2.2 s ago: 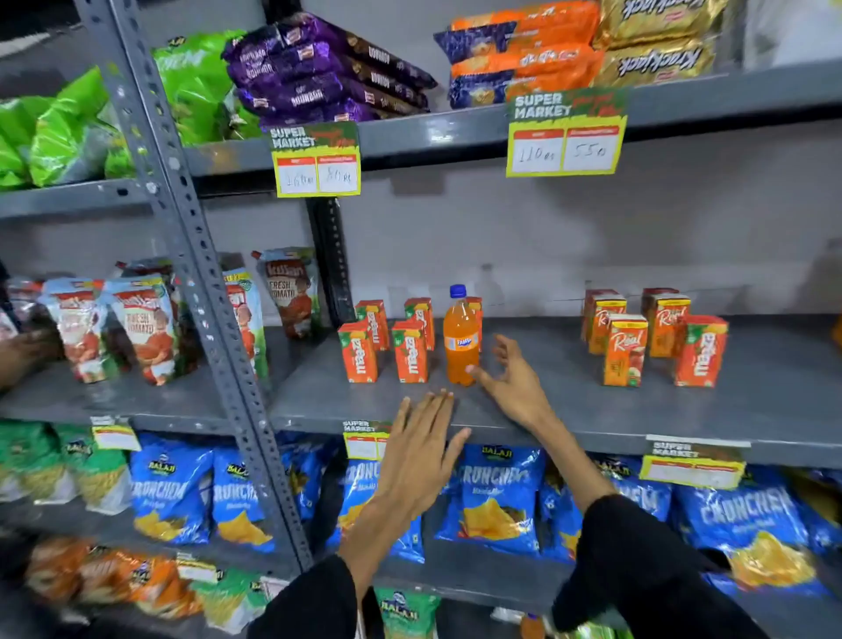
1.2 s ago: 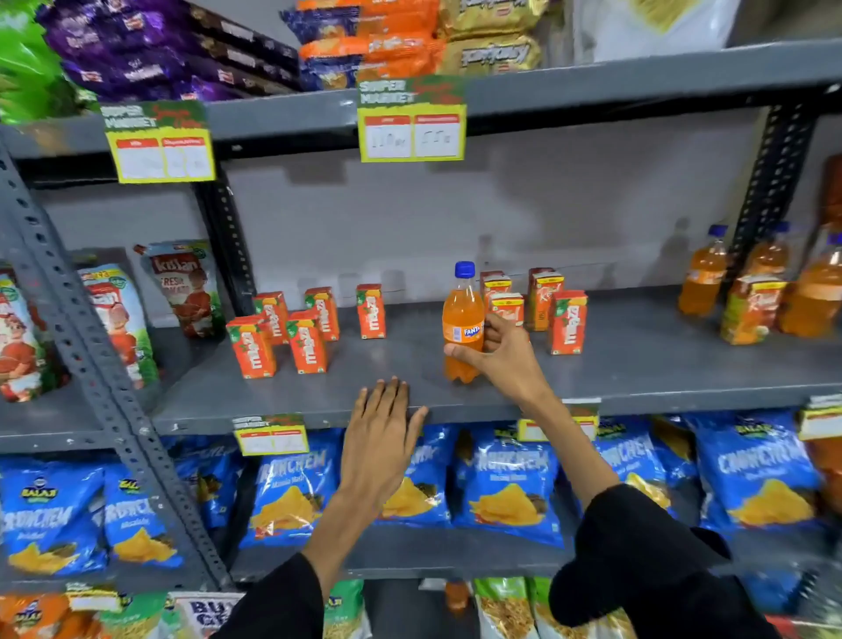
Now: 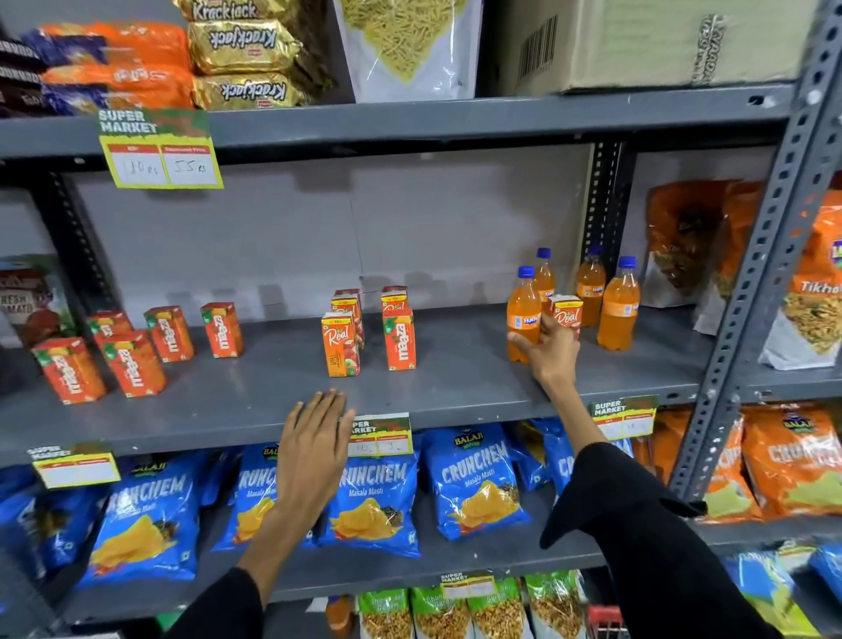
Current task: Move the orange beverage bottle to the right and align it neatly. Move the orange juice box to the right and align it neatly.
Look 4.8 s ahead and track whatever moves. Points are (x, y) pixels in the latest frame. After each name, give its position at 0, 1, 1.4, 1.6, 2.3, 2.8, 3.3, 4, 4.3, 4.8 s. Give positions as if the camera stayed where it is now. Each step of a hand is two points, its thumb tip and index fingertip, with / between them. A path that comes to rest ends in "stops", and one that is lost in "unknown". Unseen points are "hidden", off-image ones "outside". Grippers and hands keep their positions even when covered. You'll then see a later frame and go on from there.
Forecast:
red Maaza juice box: (400, 340) (398, 336) (406, 333) (368, 340) (212, 354) (198, 354) stops
orange Real juice box: (566, 316) (566, 316) (566, 316) (566, 316) (566, 316) (566, 316) (566, 316) (565, 319) (567, 321) (461, 342)
left hand: (349, 412)/(338, 405) (292, 413)/(281, 408) (289, 418)/(273, 402) (258, 422)/(247, 407) (203, 440)/(186, 419) (201, 438)/(185, 414) (263, 434)/(249, 417) (311, 418)/(300, 407) stops
right hand: (510, 336)/(524, 321) (376, 355)/(422, 338) (383, 356)/(421, 341) (339, 360)/(382, 343) (181, 375)/(235, 351) (166, 381)/(230, 347) (329, 359)/(346, 355) (543, 348)/(587, 329) (547, 343)/(570, 335) (436, 368)/(464, 353)

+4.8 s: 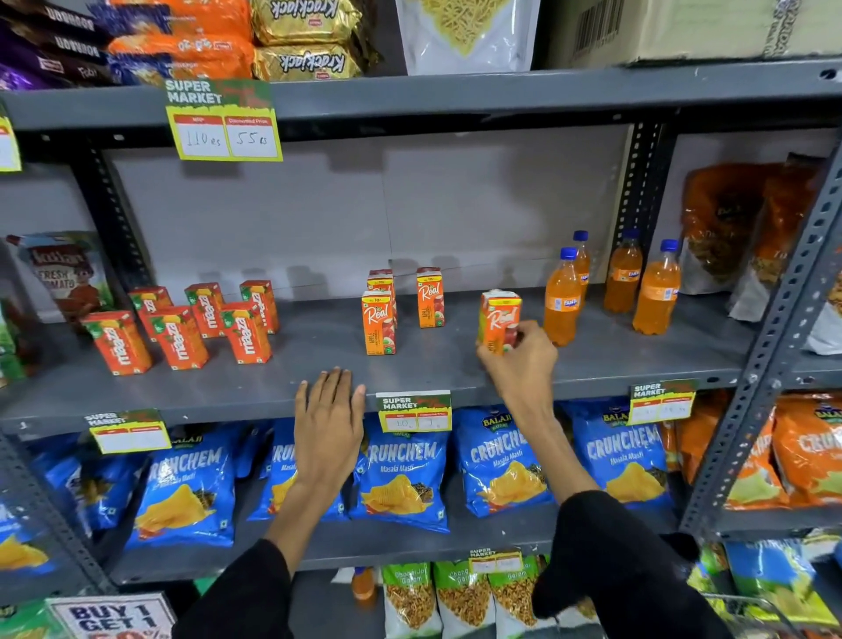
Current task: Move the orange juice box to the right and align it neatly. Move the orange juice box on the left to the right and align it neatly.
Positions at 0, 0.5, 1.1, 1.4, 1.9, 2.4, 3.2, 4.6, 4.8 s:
orange Real juice box: (499, 323) (439, 320) (433, 314) stops
left hand: (356, 390)/(342, 383) (354, 391)/(343, 383) (338, 392)/(329, 373) (236, 377)/(229, 365) (194, 362)/(145, 348) (184, 364)/(154, 353) (194, 358)/(157, 352) (399, 337)/(364, 335) (402, 337)/(366, 334)
right hand: (476, 347)/(504, 333) (417, 343)/(451, 326) (396, 336)/(412, 311) (305, 348)/(320, 327) (220, 357)/(274, 336) (216, 357)/(261, 338) (207, 357)/(257, 337) (417, 340)/(450, 328) (417, 339)/(450, 327)

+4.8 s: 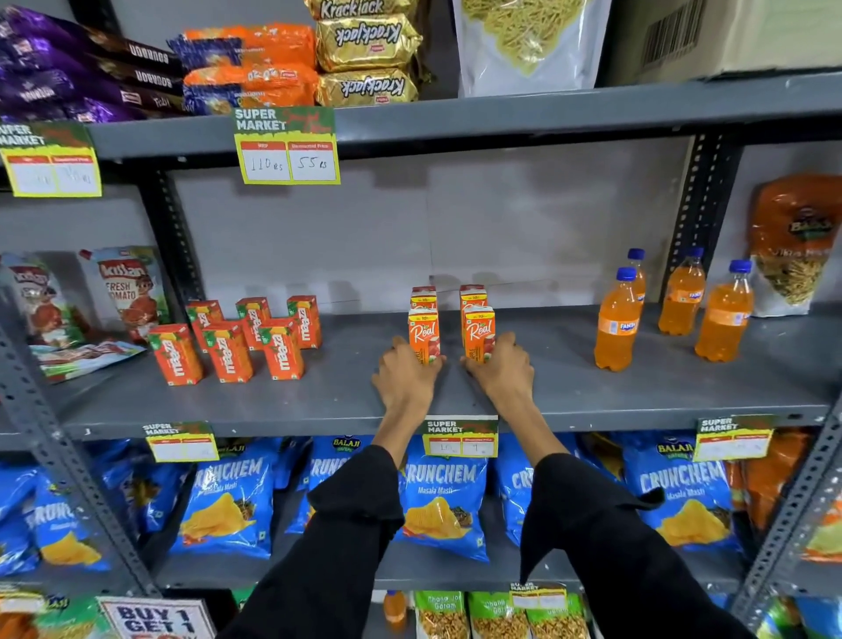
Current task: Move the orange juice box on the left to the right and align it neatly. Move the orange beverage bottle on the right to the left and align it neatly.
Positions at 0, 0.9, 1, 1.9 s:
orange Fanta bottle: (617, 321) (608, 321) (605, 317) (641, 317)
left hand: (446, 357)/(410, 353) (647, 352)/(588, 330) (648, 354)/(598, 336) (680, 348)/(646, 333)
right hand: (461, 360)/(495, 348) (706, 349)/(771, 340) (696, 347)/(750, 338) (707, 349)/(736, 329)

